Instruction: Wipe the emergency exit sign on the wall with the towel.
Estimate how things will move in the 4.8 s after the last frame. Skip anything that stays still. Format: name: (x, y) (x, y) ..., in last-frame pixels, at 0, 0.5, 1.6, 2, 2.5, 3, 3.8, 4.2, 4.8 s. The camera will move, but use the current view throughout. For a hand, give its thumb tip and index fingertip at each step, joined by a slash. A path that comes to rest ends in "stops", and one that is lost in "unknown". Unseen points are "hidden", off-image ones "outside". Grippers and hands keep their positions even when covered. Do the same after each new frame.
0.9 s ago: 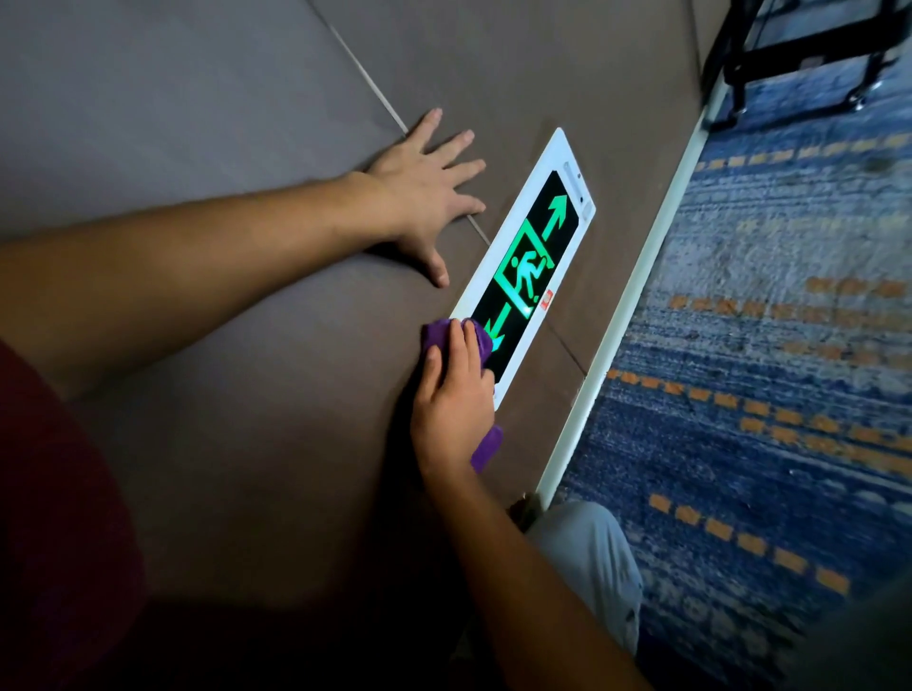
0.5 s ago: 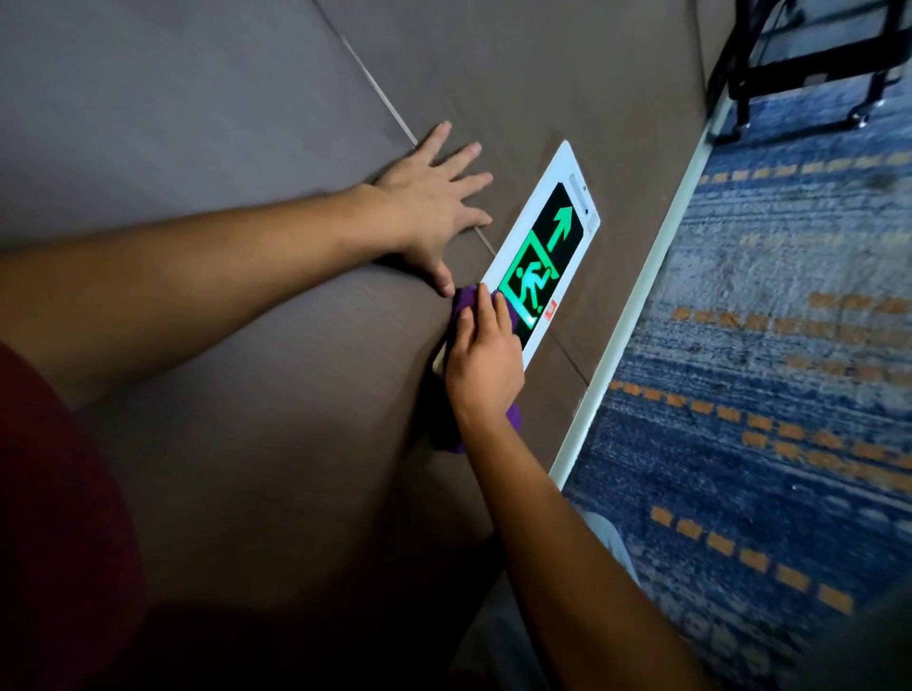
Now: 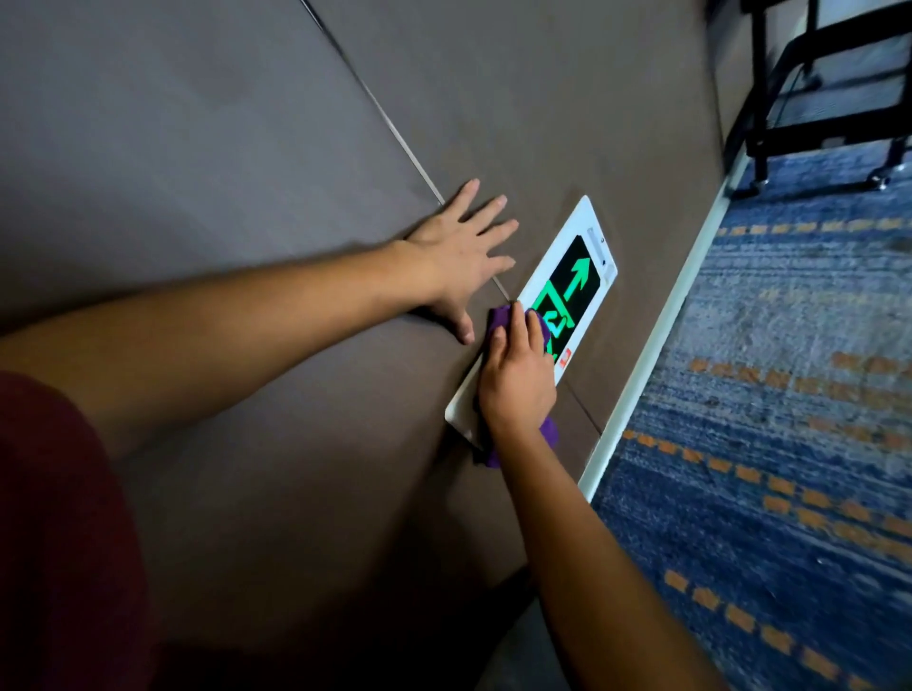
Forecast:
purple towel: (519, 370) (516, 436) (548, 384) (580, 325) (598, 287) (553, 376) (586, 325) (539, 429) (556, 446)
left hand: (479, 338)/(515, 245) (493, 332)/(527, 240) (494, 329)/(523, 232) (492, 316)/(524, 234) (516, 300)/(537, 226) (519, 292)/(543, 229) (519, 294)/(541, 237) (519, 295)/(542, 239) (477, 311)/(495, 243)
right hand: (505, 327)/(522, 301) (484, 400)/(500, 377) (521, 345)/(537, 324) (563, 280)/(575, 268) (568, 247)/(583, 234) (513, 346)/(528, 322) (552, 287)/(572, 268) (496, 399)/(517, 376) (539, 408)/(557, 402)

